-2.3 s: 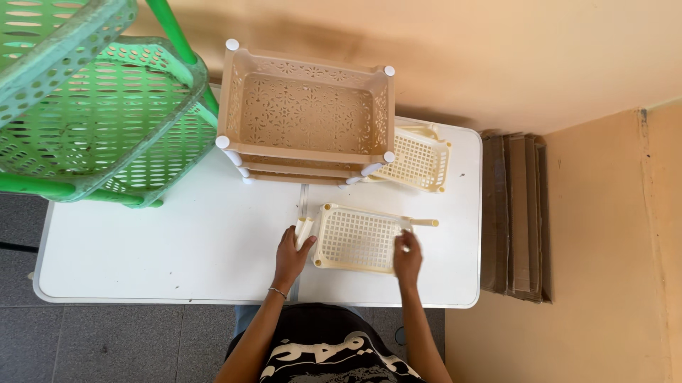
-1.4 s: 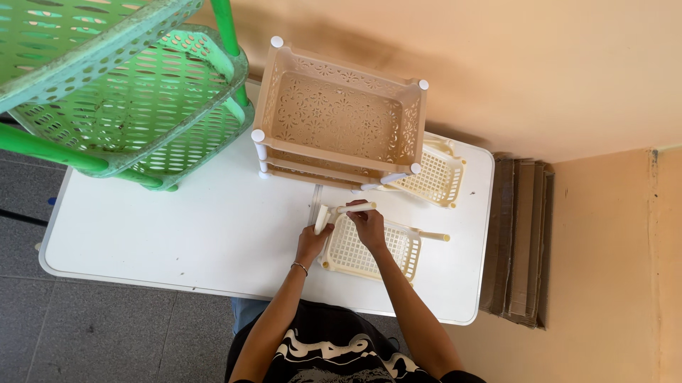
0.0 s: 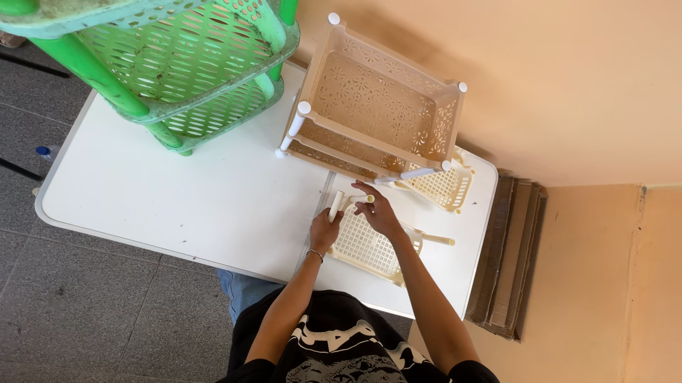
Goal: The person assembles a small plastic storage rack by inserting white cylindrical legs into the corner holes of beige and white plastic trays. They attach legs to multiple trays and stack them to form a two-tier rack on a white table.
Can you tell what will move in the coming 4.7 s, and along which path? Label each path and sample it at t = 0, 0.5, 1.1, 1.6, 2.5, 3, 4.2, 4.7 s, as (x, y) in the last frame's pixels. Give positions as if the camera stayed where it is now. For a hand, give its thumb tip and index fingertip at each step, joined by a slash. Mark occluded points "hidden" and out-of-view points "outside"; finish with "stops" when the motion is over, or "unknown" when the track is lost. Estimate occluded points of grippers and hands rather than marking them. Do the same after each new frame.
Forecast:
cream lattice tray with feet: (371, 246) (378, 242) (383, 234) (383, 234) (381, 234) (381, 237) (392, 262) (390, 268)
white cylindrical leg: (360, 199) (363, 199) (378, 196) stops
white cylindrical leg: (339, 206) (343, 206) (336, 208) (364, 249) (343, 255) (345, 257) (348, 252) (415, 243)
white cylindrical leg: (335, 206) (336, 208) (329, 208) (325, 215) (331, 230) (332, 229) (335, 229) (346, 250)
left hand: (343, 211)/(336, 219) (343, 212)/(337, 221) (342, 211)/(343, 207) (336, 220)/(332, 216) (335, 237)/(327, 251) (335, 236)/(330, 250) (340, 237)/(331, 249) (358, 252)/(363, 243)
right hand: (358, 206)/(356, 190) (353, 201)/(358, 198) (341, 242)/(341, 233) (352, 252)/(349, 244) (333, 251)/(339, 250) (342, 263)/(336, 249) (335, 254)/(340, 249) (423, 246)/(420, 226)

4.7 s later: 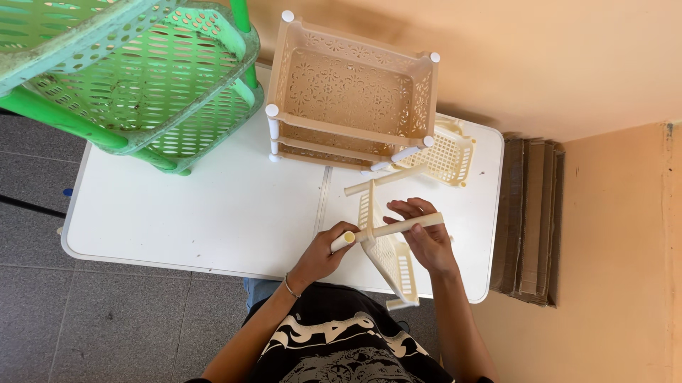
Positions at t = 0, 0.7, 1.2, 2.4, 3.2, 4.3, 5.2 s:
cream lattice tray with feet: (388, 253) (385, 258) (392, 258) (367, 213) (353, 219) stops
white cylindrical leg: (408, 224) (412, 224) (406, 219) (313, 244) stops
white cylindrical leg: (342, 242) (354, 255) (347, 250) (363, 261) (419, 260) (410, 255) (412, 249)
left hand: (355, 241)/(358, 232) (355, 241)/(358, 227) (352, 237)/(349, 227) (360, 268)/(357, 238) (369, 257)/(386, 242) (367, 250)/(384, 245) (367, 250)/(386, 242)
right hand: (416, 226)/(410, 207) (416, 218)/(410, 216) (409, 219)/(404, 212) (356, 273)/(355, 244) (410, 256)/(408, 253) (406, 257)/(405, 246) (404, 245)/(407, 240)

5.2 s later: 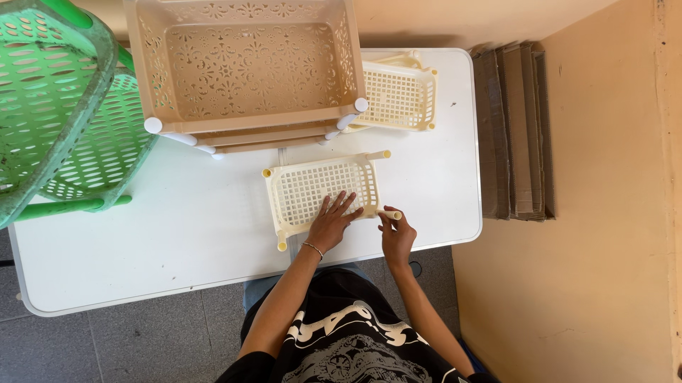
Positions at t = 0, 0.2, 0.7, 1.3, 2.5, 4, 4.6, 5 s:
cream lattice tray: (395, 97) (395, 97) (395, 97) (395, 97) (341, 220) (330, 195) (328, 195) (321, 198)
left hand: (347, 223)/(364, 210) (347, 223)/(364, 210) (347, 223)/(363, 208) (359, 226)/(363, 204) (269, 242)/(285, 224) (263, 211)/(274, 198) (269, 218)/(268, 197) (264, 217)/(264, 199)
right hand: (379, 213)/(382, 206) (379, 218)/(382, 204) (378, 214)/(384, 210) (435, 136)/(439, 136) (415, 222)/(414, 220) (399, 205)/(407, 201) (394, 206)/(405, 201) (399, 205)/(384, 209)

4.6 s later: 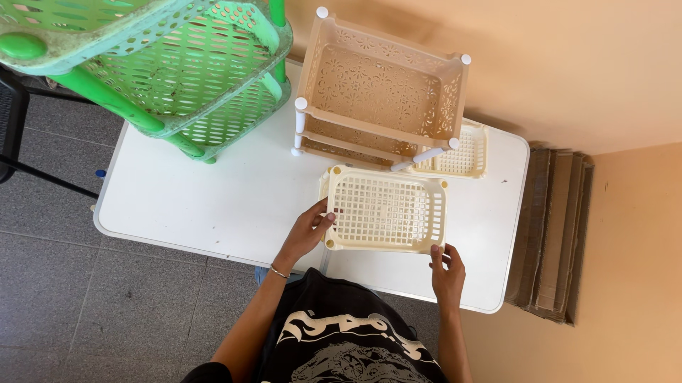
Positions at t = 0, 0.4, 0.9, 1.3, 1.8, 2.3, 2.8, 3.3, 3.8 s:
cream lattice tray: (386, 212) (378, 213) (377, 211) (378, 208) (377, 211) (382, 222) stops
left hand: (333, 212)/(334, 196) (327, 210)/(328, 198) (319, 205)/(322, 194) (325, 158)/(338, 161) (325, 160)/(337, 167) (323, 187)/(334, 181) (322, 189)/(333, 187) (333, 188)/(334, 182) (340, 269)/(341, 252)
right hand: (434, 245)/(442, 246) (440, 246)/(421, 246) (438, 242)/(429, 237) (442, 181)/(431, 176) (435, 180)/(427, 180) (404, 185)/(407, 172) (334, 194)/(341, 186) (336, 194)/(342, 180) (342, 271)/(341, 256)

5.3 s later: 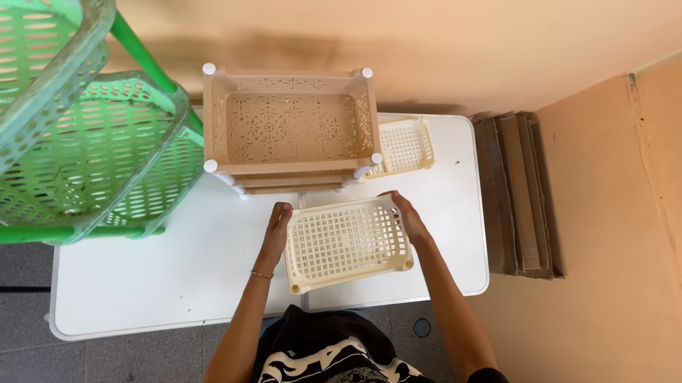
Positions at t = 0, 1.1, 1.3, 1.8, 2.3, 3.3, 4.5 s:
bunch of white cylindrical legs: hidden hidden hidden hidden hidden (363, 236) (343, 235)
left hand: (288, 206)/(292, 216) (284, 224)/(276, 217) (295, 247)/(293, 256) (296, 248)/(286, 244) (296, 224)/(297, 216) (364, 218)/(374, 223) (351, 211)/(349, 222)
right hand: (394, 193)/(377, 200) (406, 241)/(394, 250) (406, 241)/(397, 260) (424, 202)/(409, 211) (371, 156)/(381, 145) (376, 256)/(376, 229) (406, 186)/(404, 200)

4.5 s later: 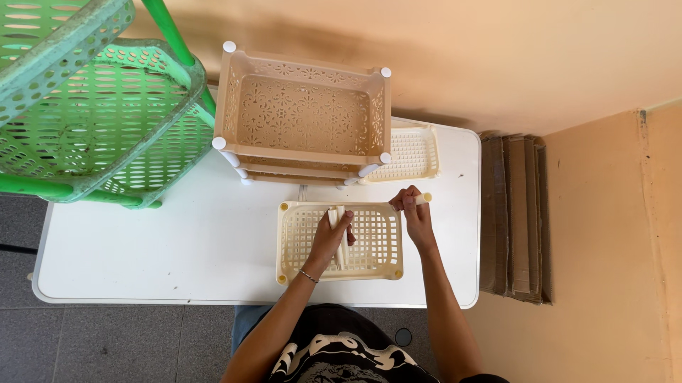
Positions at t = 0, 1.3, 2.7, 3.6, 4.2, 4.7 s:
cream lattice tray with feet: (334, 239) (334, 239) (334, 239) (334, 239) (334, 239) (319, 251)
cream lattice tray: (340, 242) (340, 242) (340, 242) (341, 241) (341, 243) (323, 260)
white cylindrical leg: (416, 200) (405, 207) (311, 233) stops
white cylindrical leg: hidden hidden (297, 196) (287, 200) (275, 203) (283, 203)
bunch of white cylindrical legs: (339, 234) (337, 234) (253, 211) (269, 211) stops
left hand: (351, 211)/(347, 221) (349, 210)/(346, 219) (266, 209)/(264, 198) (284, 212)/(287, 202) (284, 212)/(288, 201) (284, 218)/(286, 200)
right hand: (409, 193)/(405, 206) (407, 208)/(410, 192) (293, 205)/(293, 193) (282, 206)/(280, 195) (266, 210)/(262, 187) (271, 211)/(276, 194)

